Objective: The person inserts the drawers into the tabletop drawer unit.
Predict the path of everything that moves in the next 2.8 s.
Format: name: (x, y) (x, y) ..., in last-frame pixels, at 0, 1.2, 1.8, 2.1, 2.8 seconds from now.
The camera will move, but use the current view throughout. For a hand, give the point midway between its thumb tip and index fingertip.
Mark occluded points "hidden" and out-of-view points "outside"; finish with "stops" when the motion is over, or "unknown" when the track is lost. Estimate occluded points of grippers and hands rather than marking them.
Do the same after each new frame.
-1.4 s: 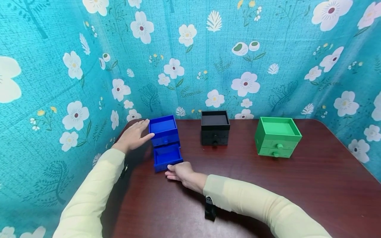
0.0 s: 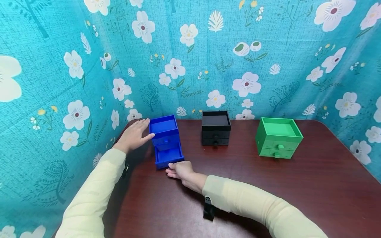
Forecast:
blue plastic drawer: (169, 157) (169, 153) (168, 151) (168, 149) (166, 147)
right hand: (173, 165) (171, 160) (171, 155) (170, 153) (172, 149)

